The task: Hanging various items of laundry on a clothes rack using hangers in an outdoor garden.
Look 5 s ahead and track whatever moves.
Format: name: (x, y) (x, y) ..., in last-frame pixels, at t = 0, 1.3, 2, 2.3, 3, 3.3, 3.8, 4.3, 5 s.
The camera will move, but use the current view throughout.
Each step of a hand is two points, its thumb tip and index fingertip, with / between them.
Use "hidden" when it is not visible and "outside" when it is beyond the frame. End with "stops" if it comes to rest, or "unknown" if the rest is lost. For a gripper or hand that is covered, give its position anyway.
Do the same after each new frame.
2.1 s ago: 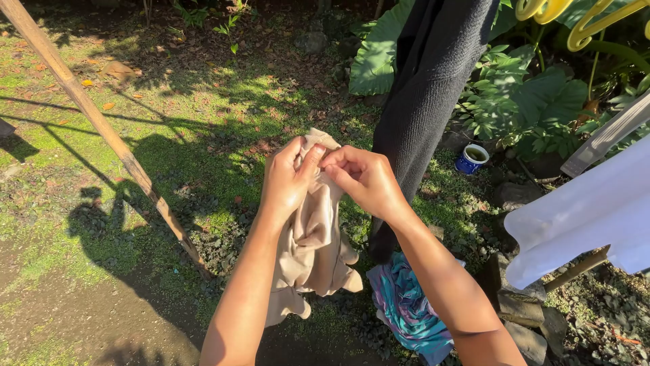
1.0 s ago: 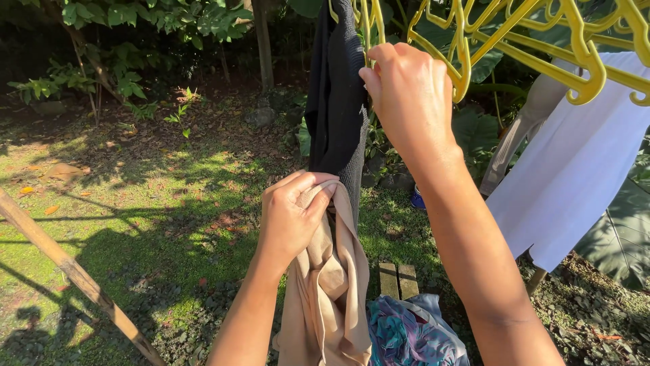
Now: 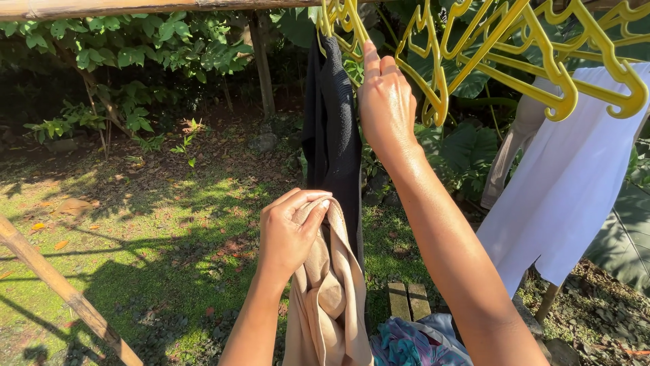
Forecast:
beige T-shirt: (329, 290) outside outside outside outside outside outside outside outside
yellow plastic hanger: (355, 36) (374, 241) (348, 313) (322, 334) (279, 347) (275, 343) outside (228, 334) (241, 304)
left hand: (325, 202)/(326, 193) (365, 280)/(362, 265) (329, 356)/(332, 341) (282, 321)/(290, 314) (239, 332)/(247, 322) (226, 331)/(234, 319) (177, 332)/(182, 320) (214, 345)/(218, 336) (216, 346)/(225, 338)
right hand: (378, 83)/(377, 42) (376, 278)/(381, 249) (331, 333)/(344, 300) outside/(313, 341) outside outside outside outside/(232, 353) (235, 353)/(240, 313)

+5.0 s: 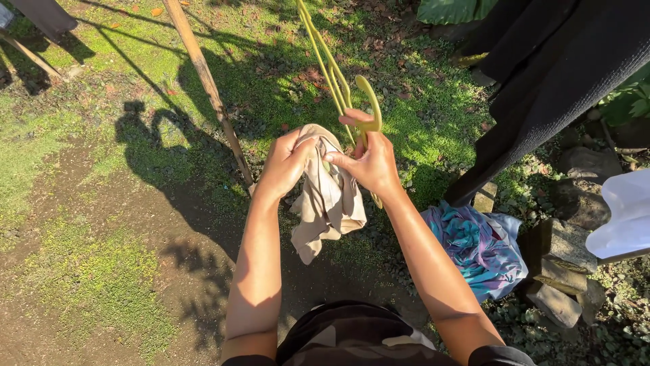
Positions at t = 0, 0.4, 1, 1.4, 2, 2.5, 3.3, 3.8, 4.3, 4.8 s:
beige T-shirt: (327, 195) (326, 188) (353, 190) (354, 184) (313, 182) (320, 186) (336, 179) (371, 181) (374, 174) (382, 177)
yellow plastic hanger: (347, 110) (357, 103) (401, 95) (410, 103) (421, 121) (446, 198) (362, 207) (365, 197) (368, 180) (374, 177)
left hand: (314, 140)/(321, 138) (286, 148)/(287, 130) (322, 168)/(315, 172) (339, 175)/(338, 157) (305, 128)/(298, 120) (318, 124)/(309, 122) (338, 136)/(337, 127) (396, 203)/(400, 195) (350, 133)/(349, 131) (326, 109)/(323, 104)
right hand: (331, 151)/(344, 118) (361, 123)/(357, 116) (407, 101)/(402, 96) (407, 107)/(406, 99) (459, 100)/(442, 109) (412, 133)/(401, 169) (331, 173)/(326, 184) (346, 175)/(338, 182) (394, 196)/(383, 199) (421, 195)/(407, 192)

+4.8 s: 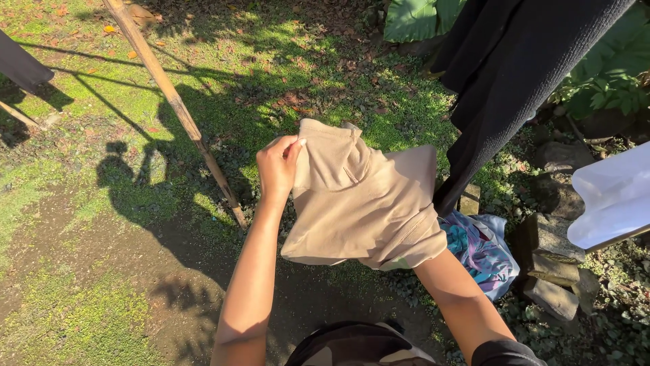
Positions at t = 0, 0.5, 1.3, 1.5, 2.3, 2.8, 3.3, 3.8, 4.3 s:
beige T-shirt: (364, 201) (364, 204) (369, 215) (372, 210) (370, 183) (361, 196) (377, 201) (361, 187) (342, 194)
yellow plastic hanger: (357, 201) hidden hidden hidden hidden hidden hidden (306, 138) (312, 137)
left hand: (301, 141)/(298, 137) (298, 111)/(306, 114) (318, 175)/(320, 178) (323, 185)/(320, 195) (338, 156)/(337, 110) (337, 161)/(327, 118) (348, 160)/(358, 152) (293, 108)/(296, 109) (287, 97)/(289, 98)
right hand: (404, 214)/(391, 213) (367, 186)/(353, 180) (394, 157)/(384, 142) (395, 155)/(384, 140) (384, 186)/(371, 175) (377, 178)/(363, 168) (360, 214)/(349, 205) (367, 245)/(356, 237) (347, 258)/(342, 253)

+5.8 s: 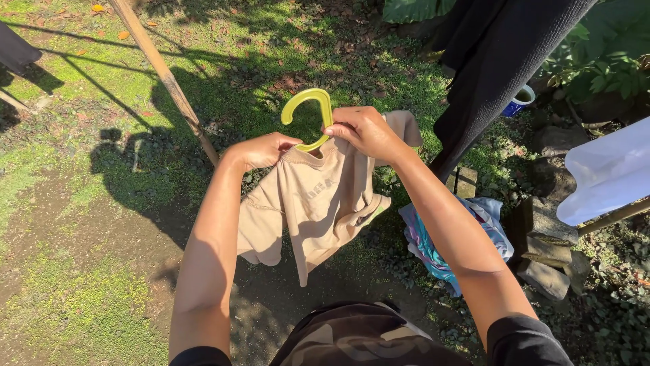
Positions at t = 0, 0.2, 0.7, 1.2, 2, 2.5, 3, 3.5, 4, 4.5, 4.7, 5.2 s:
beige T-shirt: (320, 198) (316, 193) (326, 179) (328, 190) (332, 168) (323, 187) (317, 184) (309, 178) (305, 172) (289, 161) (292, 169) (293, 167)
yellow plastic hanger: (319, 140) (319, 143) (324, 138) (345, 132) (374, 103) (344, 122) (328, 122) (313, 118) (301, 101) (278, 81) (292, 87) (290, 80)
left hand: (280, 162)/(310, 150) (285, 163)/(311, 155) (296, 170)/(302, 167) (305, 126)/(299, 128) (286, 115)/(281, 113) (320, 121)/(321, 114) (301, 117)/(298, 115) (291, 115)/(290, 112) (277, 97)/(275, 94) (250, 77)/(246, 77) (268, 85)/(264, 83) (263, 76)/(255, 80)
right hand: (326, 130)/(332, 127) (325, 133)/(330, 128) (328, 130)/(334, 123) (354, 123)/(356, 116) (388, 94)/(388, 90) (364, 108)/(358, 105) (375, 119)/(372, 127) (370, 113)/(370, 114) (383, 102)/(377, 85) (379, 124)/(382, 115) (370, 125)/(371, 118) (362, 166)/(366, 162)

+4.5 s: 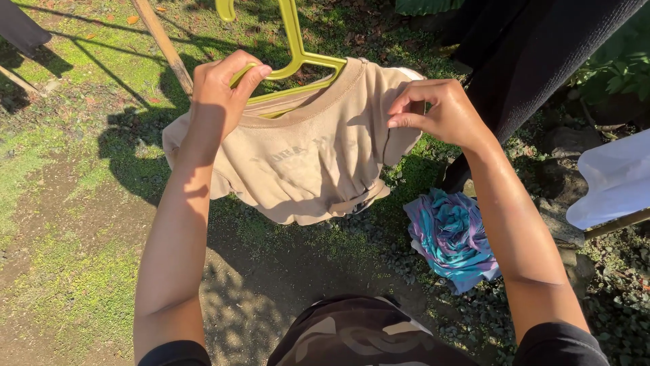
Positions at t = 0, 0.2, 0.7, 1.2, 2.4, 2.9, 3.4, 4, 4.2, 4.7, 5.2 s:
beige T-shirt: (300, 153) (301, 160) (302, 159) (302, 151) (361, 119) (392, 105) (402, 54) (410, 17) (415, 15) outside outside
yellow plastic hanger: (292, 73) (306, 80) (306, 72) (289, 42) outside outside outside outside outside outside outside
left hand: (266, 68)/(262, 68) (283, 77)/(279, 74) (278, 68)/(271, 71) (258, 45)/(251, 48) outside outside outside outside outside outside outside
right hand: (389, 120)/(393, 112) (381, 121)/(382, 115) (370, 163)/(375, 159) (375, 171)/(364, 171) outside outside outside outside outside outside outside

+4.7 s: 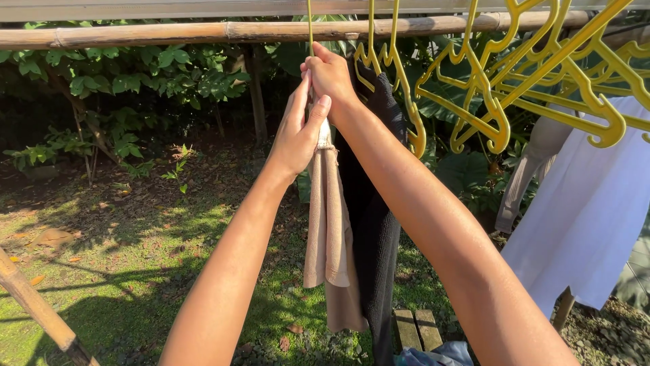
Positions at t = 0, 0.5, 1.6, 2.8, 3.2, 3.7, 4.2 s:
beige T-shirt: (331, 213) (319, 221) (338, 176) (338, 176) hidden hidden hidden
yellow plastic hanger: (312, 61) (312, 68) (322, 48) hidden hidden hidden hidden
teal and purple patterned garment: (432, 359) (432, 359) (432, 359) (432, 359) outside outside outside
left hand: (325, 98)/(308, 69) (326, 127)/(313, 85) (361, 229)/(354, 171) outside outside outside outside
right hand: (309, 57)/(315, 38) (318, 72)/(321, 48) (377, 243)/(369, 208) outside outside outside outside

